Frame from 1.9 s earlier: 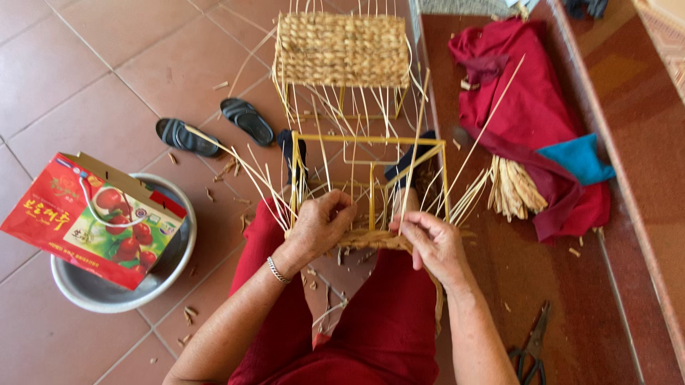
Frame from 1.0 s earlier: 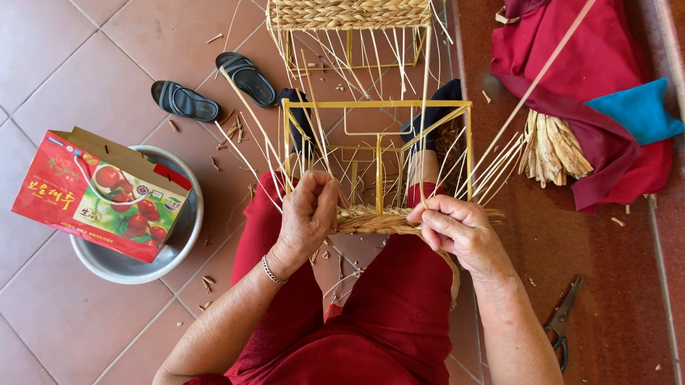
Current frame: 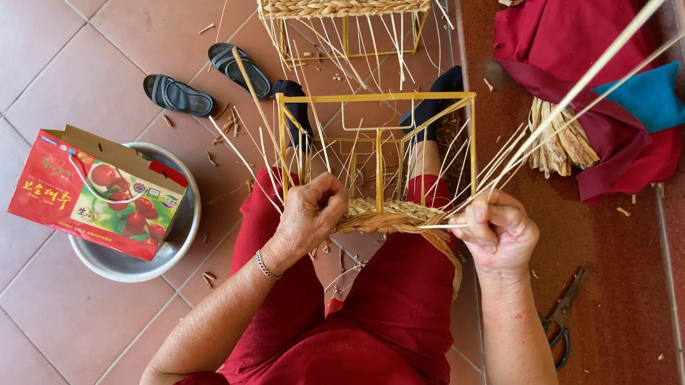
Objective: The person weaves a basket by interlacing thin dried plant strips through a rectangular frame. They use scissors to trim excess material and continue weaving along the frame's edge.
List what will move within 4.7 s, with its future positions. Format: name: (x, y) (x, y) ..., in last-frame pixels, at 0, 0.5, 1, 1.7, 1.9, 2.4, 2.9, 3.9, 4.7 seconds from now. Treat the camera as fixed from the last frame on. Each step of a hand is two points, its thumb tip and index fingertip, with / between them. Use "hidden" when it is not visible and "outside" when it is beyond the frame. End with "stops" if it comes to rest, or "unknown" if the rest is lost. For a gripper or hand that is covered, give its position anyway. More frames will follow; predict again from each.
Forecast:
partly woven yellow basket frame: (377, 166) (376, 162) (376, 156) (371, 157) (372, 160) (374, 158) (369, 161) (362, 169) (367, 186)
black-handled scissors: (561, 315) (561, 315) (561, 315) (561, 315) (561, 315) (561, 315) (561, 315) (546, 314) (628, 317)
left hand: (341, 194)/(340, 200) (353, 185)/(351, 183) (365, 177)/(355, 169) (380, 190)/(379, 182) (404, 222)/(403, 212) (376, 137)/(377, 129) (382, 109)/(393, 100) (384, 110)/(379, 104) (393, 116)/(391, 118)
right hand: (493, 203)/(483, 218) (510, 213)/(490, 219) (397, 125)/(394, 116) (397, 120)/(401, 112) (399, 121)/(406, 115) (388, 125)/(402, 100) (390, 121)/(409, 98) (517, 328)/(546, 330) (599, 342)/(602, 288)

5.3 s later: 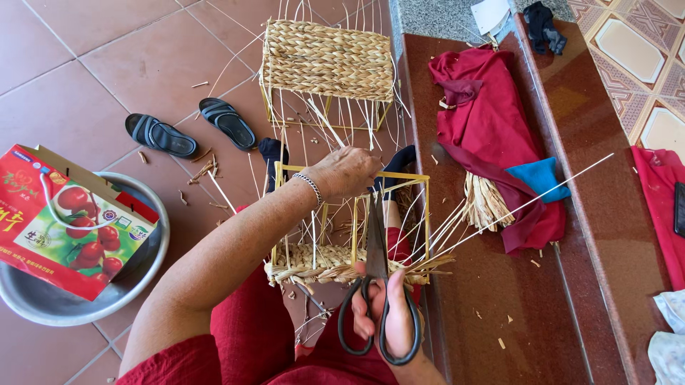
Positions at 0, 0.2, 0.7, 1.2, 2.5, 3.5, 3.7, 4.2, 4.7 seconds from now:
partly woven yellow basket frame: (349, 227) (349, 227) (349, 228) (349, 224) (350, 220) (350, 220) (358, 219) (330, 207) (337, 209)
black-handled scissors: (377, 276) (375, 266) (376, 255) (381, 247) (437, 304) (507, 331) (504, 336) (478, 337) (489, 342)
short thin reed piece: hidden hidden hidden hidden (402, 274) (490, 322) stops
left hand: (372, 180)/(367, 175) (370, 187)/(368, 177) (366, 187)/(369, 174) (361, 177)/(370, 168) (370, 378)/(378, 364) (282, 307)/(295, 303) (275, 293)/(287, 291) (244, 251)/(249, 237) (257, 247)/(261, 233)
right hand: (406, 269)/(355, 264) (402, 259)/(354, 255) (401, 241)/(354, 249) (410, 234)/(361, 246) (406, 320)/(420, 289) (486, 322)/(502, 315) (485, 319)/(501, 315) (462, 350)/(489, 330) (461, 313)/(470, 302)

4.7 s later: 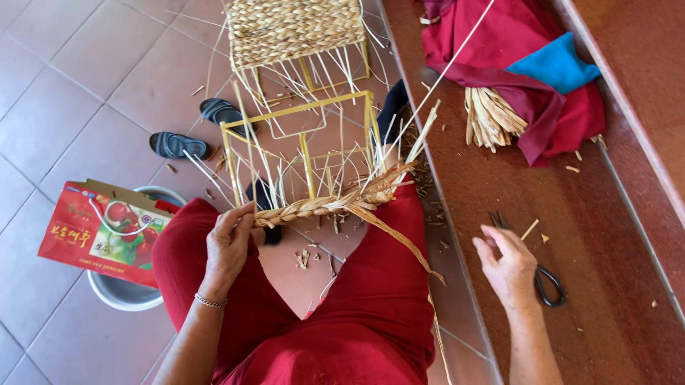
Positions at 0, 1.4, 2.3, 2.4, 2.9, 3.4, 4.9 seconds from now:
partly woven yellow basket frame: (307, 164) (306, 161) (307, 162) (308, 168) (296, 162) (295, 157) (299, 149)
long flat dried plant strip: hidden hidden hidden hidden hidden (462, 133) (434, 244)
left hand: (251, 216)/(252, 204) (363, 191)/(363, 187) (361, 194)/(358, 191) (361, 193)/(356, 193) (350, 198)/(351, 183) (345, 197)/(345, 187) (334, 198)/(335, 188)
right hand: (477, 240)/(486, 227) (391, 182)/(395, 179) (395, 212)/(400, 211) (391, 228)/(394, 228) (469, 161)/(465, 162) (457, 142)/(454, 136) (429, 229)/(435, 218)

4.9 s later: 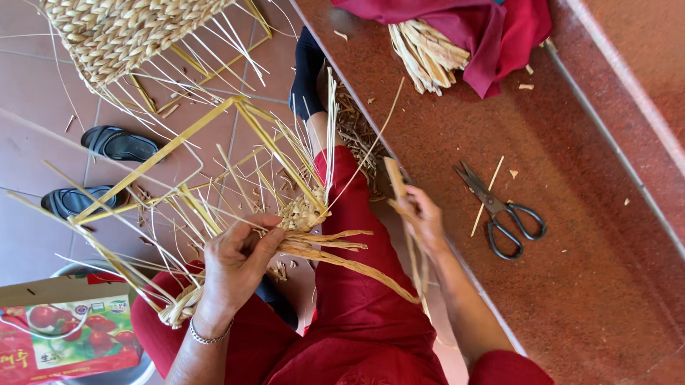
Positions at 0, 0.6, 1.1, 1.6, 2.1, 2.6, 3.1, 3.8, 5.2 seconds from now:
partly woven yellow basket frame: (203, 212) (212, 209) (215, 209) (225, 207) (224, 205) (218, 217) (223, 209) (215, 220) (218, 210)
long flat dried plant strip: (407, 214) (368, 229) (334, 221) (347, 214) (355, 217) (345, 224) (349, 226) (343, 226) hidden
left hand: (278, 231)/(276, 219) (286, 245)/(287, 233) (296, 258)/(294, 245) (295, 212)/(276, 175) (301, 221)/(311, 213) (319, 209)/(316, 201) (325, 205)/(319, 202) (311, 225)/(320, 207) (321, 225)/(313, 222)
right hand: (397, 201)/(399, 185) (366, 235)/(382, 229) (313, 229)/(339, 220) (342, 228)/(360, 224) (361, 176)/(365, 169) (311, 202)/(311, 180) (357, 245)/(361, 236) (324, 220)/(316, 207) (351, 184)/(352, 158)

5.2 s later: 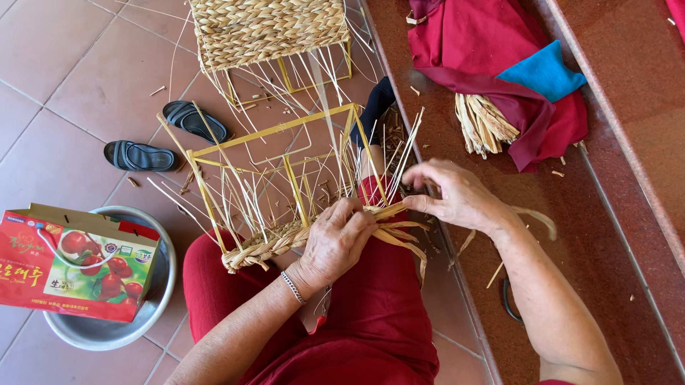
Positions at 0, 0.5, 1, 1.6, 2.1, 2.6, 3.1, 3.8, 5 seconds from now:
left hand: (373, 226)/(368, 221) (368, 236)/(372, 227) (364, 246)/(373, 232) (369, 223)/(362, 223) (369, 210)/(339, 150) (368, 208)/(377, 182) (375, 204)/(370, 173) (371, 201)/(362, 195) (371, 233)/(383, 211)
right hand: (407, 200)/(410, 181) (393, 214)/(381, 203) (377, 231)/(378, 222) (377, 216)/(384, 207) (388, 240)/(400, 217) (403, 228)/(394, 212) (392, 217)/(403, 206) (353, 140)/(357, 133) (416, 214)/(412, 209)

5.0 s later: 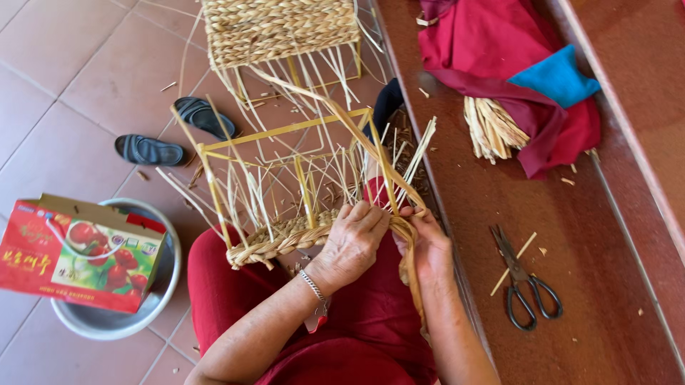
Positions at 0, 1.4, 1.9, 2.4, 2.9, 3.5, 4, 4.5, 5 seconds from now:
partly woven yellow basket frame: (302, 188) (293, 186) (290, 185) (263, 163) (239, 189) (275, 166) (299, 184) (297, 178) (296, 177)
left hand: (374, 234)/(387, 212) (372, 212)/(388, 201) (389, 207)/(381, 200) (326, 165)/(326, 171) (169, 203)/(161, 177) (187, 224)/(187, 215) (227, 239)/(226, 231) (237, 230)/(232, 218) (243, 234)/(244, 222)
right hand: (420, 216)/(416, 211) (426, 241)/(429, 224) (394, 207)/(394, 210) (388, 191)/(382, 201) (323, 203)/(341, 195) (359, 163)/(365, 155) (370, 177)/(395, 153) (345, 165)/(350, 151) (254, 238)/(250, 221)

